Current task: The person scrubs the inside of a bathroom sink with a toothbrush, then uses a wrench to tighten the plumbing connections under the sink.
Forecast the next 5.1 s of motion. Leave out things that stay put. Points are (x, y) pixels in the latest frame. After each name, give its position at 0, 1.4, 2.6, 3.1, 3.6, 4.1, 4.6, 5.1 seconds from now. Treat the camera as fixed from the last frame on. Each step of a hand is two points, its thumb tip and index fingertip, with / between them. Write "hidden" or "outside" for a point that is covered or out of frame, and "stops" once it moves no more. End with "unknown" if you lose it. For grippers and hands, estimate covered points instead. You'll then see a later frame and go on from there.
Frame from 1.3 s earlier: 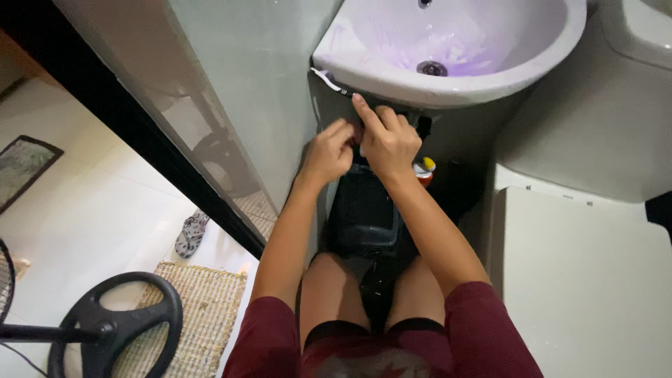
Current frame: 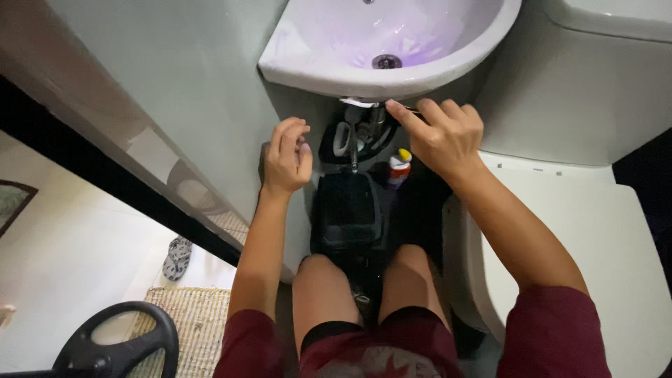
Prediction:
black and white toothbrush: (382, 105) (445, 94) (491, 17) (490, 27) outside outside (475, 16) (420, 68)
left hand: (301, 142)/(305, 128) (316, 144)/(318, 129) (439, 52)/outside (456, 39)/outside (450, 40)/outside (452, 51)/outside (458, 38)/outside (447, 17)/outside
right hand: (424, 111)/(395, 102) (429, 118)/(433, 111) (478, 45)/(487, 30) (485, 48)/(490, 35) (482, 15)/(486, 6) outside (459, 38)/(454, 36) (416, 79)/(422, 69)

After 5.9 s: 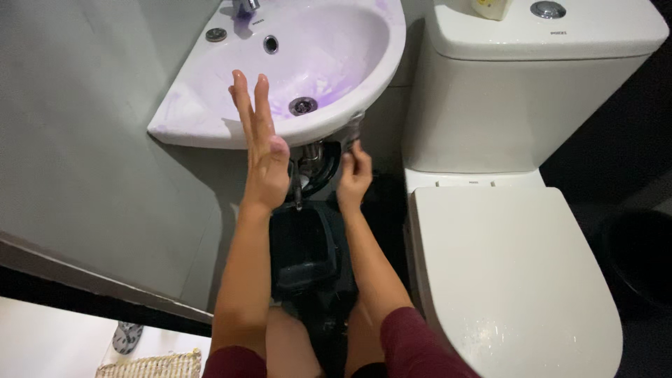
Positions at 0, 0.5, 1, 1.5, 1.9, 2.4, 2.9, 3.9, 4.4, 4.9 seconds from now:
black and white toothbrush: (353, 136) (313, 170) (373, 104) (358, 105) (364, 102) (346, 110) (324, 119) (337, 151) (309, 161) (280, 165)
left hand: (273, 144)/(260, 83) (267, 220)/(275, 203) (271, 230)/(271, 220) (275, 222)/(274, 212) (270, 212)/(268, 202) (262, 105)/(242, 82) (237, 94)/(238, 77) (217, 168)/(213, 139) (242, 206)/(245, 193) (247, 211)/(250, 198)
right hand: (344, 159)/(347, 148) (324, 183)/(322, 174) (396, 141)/(391, 120) (365, 87)/(365, 84) (358, 84)/(357, 84) (340, 92)/(342, 90) (343, 121)/(336, 115) (356, 155)/(343, 152) (329, 169)/(312, 159) (301, 174)/(303, 173)

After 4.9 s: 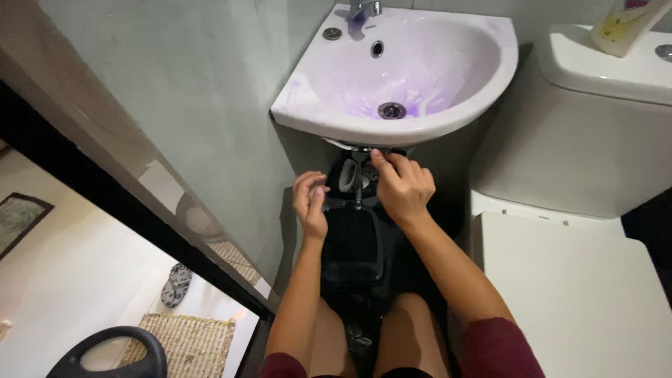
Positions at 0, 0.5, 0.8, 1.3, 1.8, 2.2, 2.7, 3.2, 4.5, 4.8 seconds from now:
black and white toothbrush: (360, 149) (373, 148) (349, 148) (333, 149) (412, 152) (394, 159) (376, 167) (376, 171) (393, 162) (422, 156)
left hand: (318, 188)/(321, 177) (320, 191)/(324, 180) (319, 193)/(323, 183) (318, 193)/(322, 183) (322, 200)/(326, 190) (331, 201)/(335, 190) (345, 184)/(325, 157) (348, 176)/(335, 143) (335, 168)/(329, 138) (342, 168)/(331, 138)
right hand: (379, 160)/(380, 160) (379, 158)/(373, 150) (362, 157)/(355, 149) (356, 163)/(349, 158) (417, 155)/(418, 153) (400, 159)/(402, 157) (378, 175)/(379, 164) (371, 175)/(367, 173) (407, 176)/(400, 166) (444, 162)/(431, 157)

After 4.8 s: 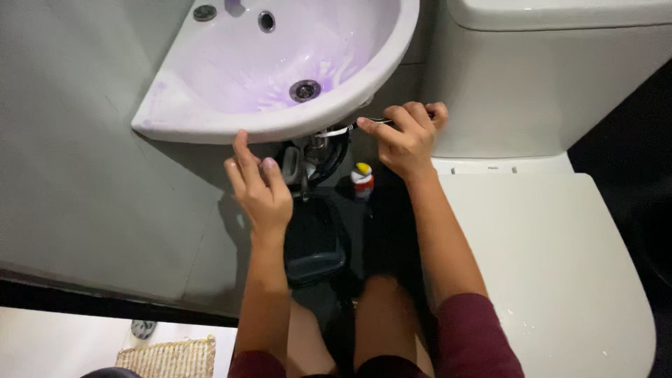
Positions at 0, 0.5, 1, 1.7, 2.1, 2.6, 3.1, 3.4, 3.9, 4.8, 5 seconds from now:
black and white toothbrush: (355, 125) (361, 117) (365, 116) (319, 151) (339, 123) (335, 129) (345, 143) (355, 134) (358, 126) (387, 65) (368, 104)
left hand: (266, 162)/(240, 133) (267, 165)/(239, 139) (285, 161)/(262, 133) (284, 156)/(263, 133) (271, 155)/(242, 131) (268, 156)/(245, 134) (286, 166)/(278, 150) (282, 166)/(272, 150) (344, 124)/(337, 113) (338, 125)/(332, 120) (339, 125)/(333, 119)
right hand: (380, 125)/(364, 124) (379, 109)/(368, 115) (371, 108)/(370, 118) (321, 157)/(320, 153) (342, 130)/(341, 122) (329, 148)/(331, 136) (336, 156)/(345, 144) (348, 146)/(357, 132) (346, 138)/(358, 122) (379, 87)/(375, 78) (369, 90)/(356, 89)

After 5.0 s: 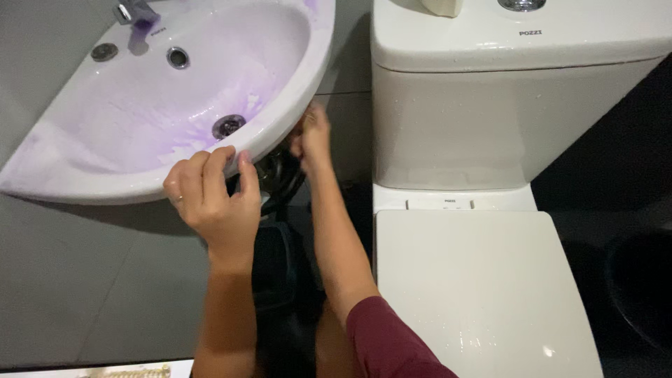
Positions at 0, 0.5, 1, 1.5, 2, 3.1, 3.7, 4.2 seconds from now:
black and white toothbrush: (306, 121) (276, 194) (287, 181) (285, 169) (278, 183) (288, 191) (280, 179) hidden
left hand: (241, 156)/(229, 152) (241, 177)/(231, 166) (245, 238)/(245, 234) (252, 247)/(250, 241) (261, 250)/(259, 245) (265, 253)/(263, 247) (262, 245)/(260, 241) (297, 262)/(297, 253)
right hand: (305, 107)/(295, 104) (277, 199)/(277, 187) (303, 197)/(289, 182) (299, 184)/(284, 168) (294, 198)/(279, 181) (291, 197)/(289, 188) (286, 194)/(284, 181) (330, 225)/(329, 216)

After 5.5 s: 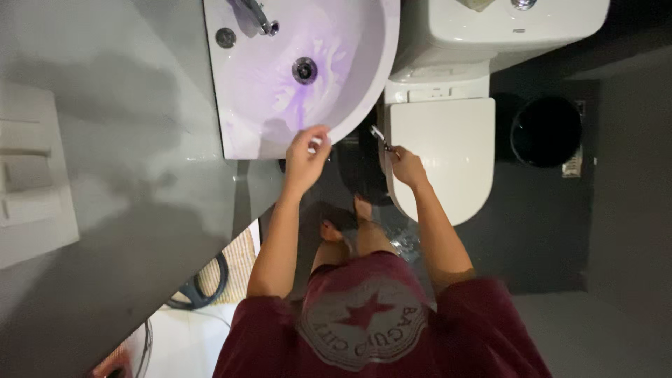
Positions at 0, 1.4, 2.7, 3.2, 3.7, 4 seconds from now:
left hand: (329, 140)/(328, 129) (303, 129)/(301, 124) (306, 133)/(306, 128) stops
right hand: (391, 153)/(391, 148) (316, 90)/(319, 83) (313, 68)/(313, 64) (312, 65)/(314, 59) (312, 50)/(313, 44) (306, 45)/(310, 39)

